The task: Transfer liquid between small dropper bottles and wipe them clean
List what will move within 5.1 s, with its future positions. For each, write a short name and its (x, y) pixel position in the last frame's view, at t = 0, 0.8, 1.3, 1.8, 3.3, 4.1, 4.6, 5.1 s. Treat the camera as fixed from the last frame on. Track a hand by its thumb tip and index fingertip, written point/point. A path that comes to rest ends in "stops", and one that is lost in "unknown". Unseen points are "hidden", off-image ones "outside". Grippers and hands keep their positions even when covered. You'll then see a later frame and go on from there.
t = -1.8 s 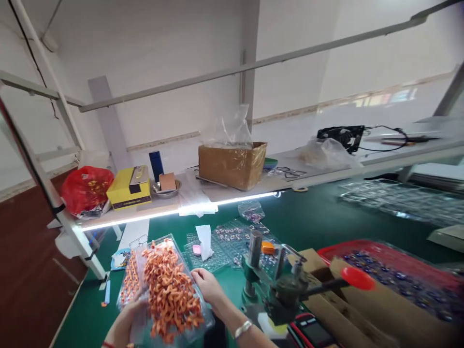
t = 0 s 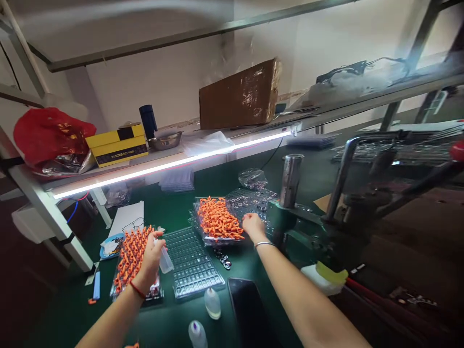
translucent dropper bottle: (165, 260) (167, 318) (168, 326) (173, 325) outside hidden hidden outside
small white bottle cap: hidden hidden hidden hidden outside hidden hidden (241, 281)
left hand: (165, 237)/(164, 235) (177, 308)/(176, 299) (178, 321)/(178, 312) (183, 328)/(181, 317) outside unknown

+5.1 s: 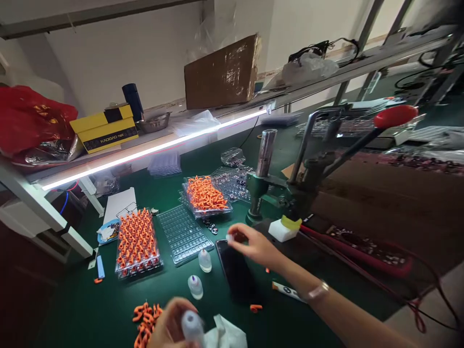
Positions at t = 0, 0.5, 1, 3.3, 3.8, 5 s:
translucent dropper bottle: (192, 328) (181, 282) stops
dropper bottle with purple tip: (195, 286) (195, 286) (197, 301) outside (193, 335) (163, 325)
purple needle tip: (193, 278) (193, 278) (198, 289) hidden hidden (218, 320)
left hand: outside/(194, 315) (189, 293)/(185, 275) (200, 316)/(188, 286) outside/(220, 346) (202, 343)/(193, 318) (165, 334)/(164, 310)
right hand: (222, 242)/(223, 239) (217, 241)/(218, 240) (191, 292)/(196, 298) (199, 335)/(201, 341) (191, 320)/(198, 331) (219, 313)/(210, 313)

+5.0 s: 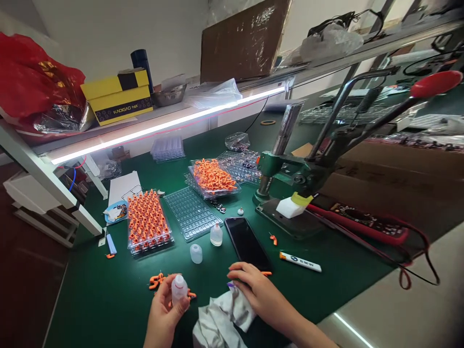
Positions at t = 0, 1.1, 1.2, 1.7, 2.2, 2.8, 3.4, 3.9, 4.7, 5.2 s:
translucent dropper bottle: (196, 253) (209, 267) (210, 268) (211, 271) (211, 272) (209, 272) stops
dropper bottle with purple tip: (179, 291) (171, 267) (173, 268) (185, 265) (187, 264) (186, 263) (184, 260) (183, 259) stops
left hand: (186, 296)/(180, 278) (175, 276)/(180, 256) (176, 277)/(181, 254) (181, 273)/(190, 261) (173, 260)/(186, 265) (173, 258)/(185, 263) (170, 258)/(188, 259) (171, 259)/(190, 254) (172, 257)/(187, 259) (170, 253)/(186, 255)
right hand: (232, 278)/(223, 279) (209, 275)/(200, 258) (209, 276)/(201, 259) (210, 279)/(202, 263) (210, 281)/(202, 264) (208, 281)/(200, 262) stops

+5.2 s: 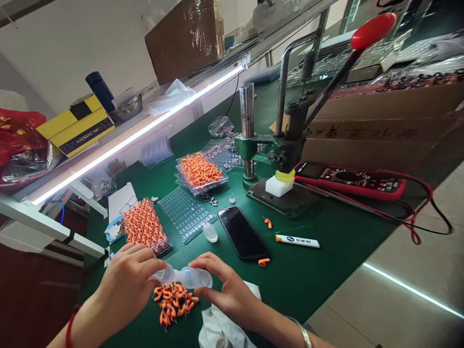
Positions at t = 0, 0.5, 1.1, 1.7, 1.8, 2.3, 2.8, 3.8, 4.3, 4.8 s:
translucent dropper bottle: (196, 278) (196, 278) (197, 278) (196, 280) (195, 280) (193, 279) (192, 279) (207, 268) stops
dropper bottle with purple tip: (164, 275) (162, 275) (156, 275) (154, 280) (155, 279) (157, 282) (157, 282) (210, 327) (214, 328) (224, 323)
purple needle tip: hidden hidden hidden hidden hidden hidden hidden (232, 280) (237, 285) (220, 282)
left hand: (154, 272)/(166, 273) (153, 272)/(166, 271) (154, 284)/(163, 261) (160, 290)/(162, 267) (160, 290)/(161, 267) (168, 292)/(165, 271) (168, 292)/(166, 271) (216, 334)/(208, 309) (218, 332)/(216, 304) (234, 338)/(227, 306)
right hand: (195, 290)/(187, 270) (195, 290)/(187, 271) (196, 289)/(190, 270) (194, 289)/(189, 271) (194, 289)/(188, 271) (192, 291)/(186, 271) (191, 291)/(185, 272) (233, 283)/(234, 286) (237, 286)/(234, 291) (218, 285)/(219, 284)

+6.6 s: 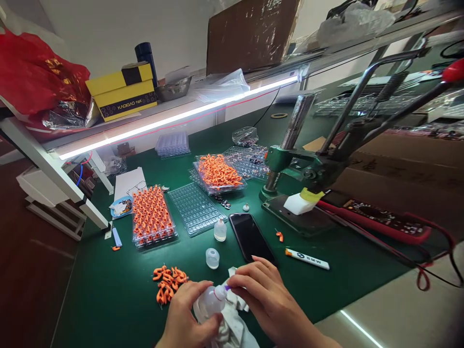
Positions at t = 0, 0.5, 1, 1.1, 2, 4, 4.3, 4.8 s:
dropper bottle with purple tip: (210, 304) (215, 309) (221, 313) (222, 315) hidden (251, 194) stops
purple needle tip: (227, 287) (232, 295) hidden hidden hidden (254, 185) stops
white wiping cloth: (234, 324) (234, 324) (234, 324) (234, 324) (234, 324) (234, 324) (234, 324) (230, 302)
left hand: (215, 316)/(215, 286) (221, 328)/(222, 296) (236, 333)/(229, 305) (231, 328)/(227, 300) unknown
right hand: (235, 282)/(229, 288) (242, 287)/(233, 296) (252, 293)/(240, 311) (250, 293)/(240, 310) (230, 298)/(224, 319) (251, 186)/(253, 183) (254, 253)/(250, 255) (249, 287)/(246, 286)

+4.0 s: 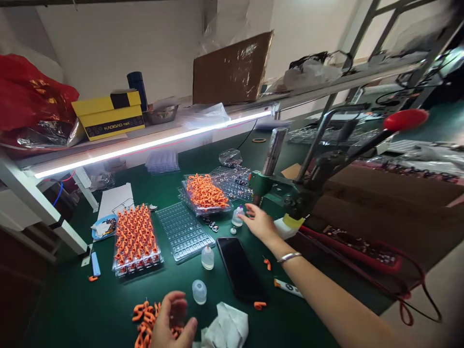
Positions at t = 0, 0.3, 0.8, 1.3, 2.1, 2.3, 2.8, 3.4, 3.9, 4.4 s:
translucent dropper bottle: (199, 291) (199, 291) (202, 305) (196, 337) (200, 346) (195, 337) (201, 298) (200, 305) stops
dropper bottle with pink tip: (207, 257) (207, 257) (207, 257) (207, 257) (207, 257) (207, 257) (207, 257) (197, 271) outside outside
white wiping cloth: (226, 328) (226, 328) outside outside outside outside outside outside outside outside
right hand: (239, 211)/(241, 207) (244, 290)/(240, 291) (241, 332)/(237, 330) outside (217, 335)/(209, 336) outside (215, 258)/(215, 254) (199, 264)/(199, 259) (230, 343)/(222, 343) outside

